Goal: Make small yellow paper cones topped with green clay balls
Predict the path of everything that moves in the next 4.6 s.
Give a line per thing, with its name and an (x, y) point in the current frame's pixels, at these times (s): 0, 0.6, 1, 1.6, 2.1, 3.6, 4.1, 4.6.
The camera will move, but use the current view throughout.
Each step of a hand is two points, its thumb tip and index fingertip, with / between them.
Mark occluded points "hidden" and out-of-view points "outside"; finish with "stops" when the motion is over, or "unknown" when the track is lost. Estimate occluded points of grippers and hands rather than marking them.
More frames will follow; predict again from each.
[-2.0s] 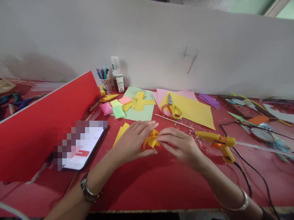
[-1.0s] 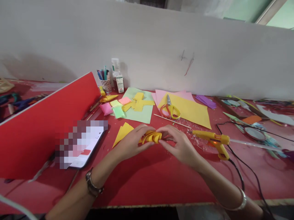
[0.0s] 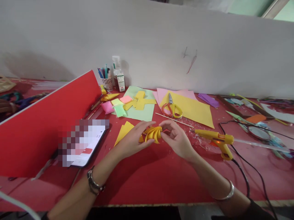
spiral bunch of nested yellow paper cones: (153, 134) (152, 141) (152, 148) (149, 140) (152, 142) (157, 141) (158, 140) (159, 140)
left hand: (152, 139)/(155, 125) (157, 155)/(158, 126) (158, 162)/(162, 129) (155, 145)/(155, 125) (154, 141)/(157, 122) (158, 141)/(163, 130) (158, 136)/(161, 128) (158, 139)/(161, 125)
right hand: (161, 134)/(160, 129) (161, 139)/(156, 137) (159, 146)/(154, 147) (157, 148)/(159, 131) (148, 150)/(148, 136) (154, 149)/(153, 136) (153, 147)/(154, 135) (154, 145)/(154, 137)

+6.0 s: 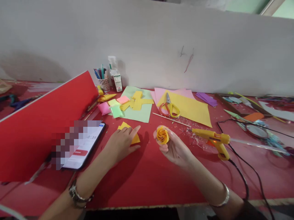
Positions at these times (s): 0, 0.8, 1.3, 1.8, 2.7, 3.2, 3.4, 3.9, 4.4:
spiral bunch of nested yellow paper cones: (162, 136) (158, 135) (159, 136) (161, 132) (157, 141) (156, 142) (155, 143) (156, 142) (154, 144)
yellow paper cone: (135, 138) (135, 139) (135, 138) (137, 140) (143, 143) (141, 144) stops
left hand: (137, 144)/(138, 127) (135, 143)/(137, 130) (135, 144)/(137, 130) (139, 144)/(140, 131) (148, 149)/(149, 139) (147, 149)/(145, 140) (147, 151)/(145, 140) (143, 149)/(144, 140) (147, 151)/(145, 140)
right hand: (168, 132)/(159, 131) (165, 131)/(158, 130) (164, 132)/(159, 128) (166, 128)/(161, 127) (151, 142)/(151, 138) (150, 145)/(148, 139) (149, 147)/(148, 141) (150, 145)/(148, 140) (150, 147)/(148, 144)

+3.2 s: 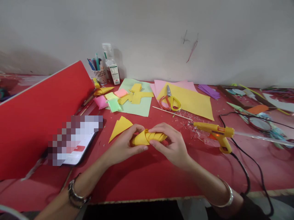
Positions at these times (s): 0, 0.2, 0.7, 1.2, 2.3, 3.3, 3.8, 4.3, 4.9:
spiral bunch of nested yellow paper cones: (156, 137) (156, 138) (156, 137) (154, 139) (153, 143) (141, 144) (142, 153) (144, 141) (143, 132)
yellow paper cone: (140, 139) (140, 140) (141, 140) (139, 140) (141, 142) (138, 146) (140, 157) (143, 145) (152, 136)
left hand: (147, 145)/(145, 135) (147, 146)/(145, 135) (143, 144)/(144, 135) (147, 146)/(144, 135) (145, 141)/(142, 139) (150, 145)/(149, 146) (149, 149)/(150, 148) (143, 143)/(148, 135) (142, 134)/(141, 126)
right hand: (149, 141)/(148, 134) (149, 142)/(147, 136) (150, 141)/(148, 135) (150, 142)/(148, 139) (145, 149)/(147, 140) (151, 145)/(148, 138) (141, 162)/(136, 139) (146, 145)/(144, 136) (148, 142)/(145, 133)

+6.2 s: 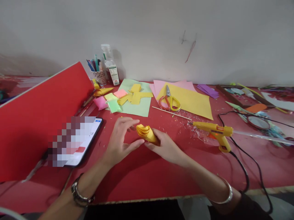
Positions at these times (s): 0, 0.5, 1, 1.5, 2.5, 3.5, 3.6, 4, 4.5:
spiral bunch of nested yellow paper cones: (143, 131) (143, 131) (142, 132) (143, 130) (143, 131) (148, 138) (148, 137) (149, 137) (152, 136)
left hand: (143, 138)/(141, 122) (134, 130)/(139, 125) (138, 135)/(140, 131) (135, 136)/(138, 136) (141, 139)/(144, 139) (106, 132)/(112, 125) (81, 127)/(90, 123) (89, 122)/(93, 119) (153, 145)/(154, 126)
right hand: (145, 143)/(144, 137) (147, 139)/(144, 138) (146, 141)/(144, 133) (148, 140)/(146, 131) (147, 141)/(145, 133) (145, 145)/(144, 141) (144, 145)/(144, 142) (146, 144)/(144, 141) (149, 141)/(148, 138)

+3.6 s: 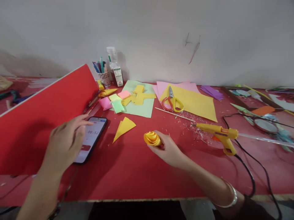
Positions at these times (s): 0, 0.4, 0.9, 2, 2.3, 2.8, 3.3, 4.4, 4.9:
spiral bunch of nested yellow paper cones: (152, 138) (152, 138) (155, 136) (148, 121) (156, 128) (156, 135) (155, 136) (152, 131) (153, 122)
yellow paper cone: (156, 142) (156, 142) (156, 141) (145, 131) (149, 133) (148, 138) (148, 140) (147, 137) (152, 132)
left hand: (87, 127)/(96, 122) (95, 122)/(99, 119) (156, 146)/(158, 127) (149, 128)/(150, 129) (153, 135)/(152, 128) (156, 145)/(150, 140) (149, 142)/(147, 138) (161, 145)/(157, 148) (158, 140)/(151, 151)
right hand: (148, 146)/(147, 142) (149, 145)/(147, 141) (152, 142)/(152, 139) (151, 136)/(152, 136) (162, 126)/(158, 125) (160, 126)/(155, 130) (158, 128)/(158, 134) (149, 143)/(147, 137) (154, 138)/(150, 133)

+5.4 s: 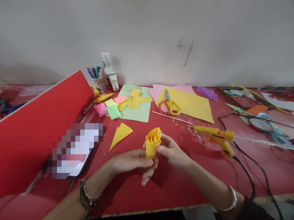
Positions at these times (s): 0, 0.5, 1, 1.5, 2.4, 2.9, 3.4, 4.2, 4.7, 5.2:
spiral bunch of nested yellow paper cones: (154, 137) (154, 138) (152, 155) (155, 154) (154, 146) (152, 141) (154, 141) (147, 147) (147, 154) (148, 157)
yellow paper cone: (151, 149) (153, 146) (151, 161) (155, 159) (153, 150) (149, 144) (146, 145) (138, 146) (138, 151) (138, 153)
left hand: (158, 162)/(152, 168) (159, 152)/(161, 148) (152, 151)/(155, 148) (153, 151)/(155, 148) (149, 146)/(152, 145) (150, 147)/(154, 141) (152, 153)/(154, 141) (146, 155)/(142, 147) (143, 160)/(139, 153) (145, 165)/(137, 154)
right hand: (157, 149)/(148, 140) (150, 150)/(151, 138) (146, 163)/(141, 150) (145, 168)/(144, 147) (149, 156)/(148, 140) (151, 156)/(152, 134) (152, 148)/(152, 135) (153, 147)/(148, 147) (150, 154)/(149, 153) (149, 155)/(151, 155)

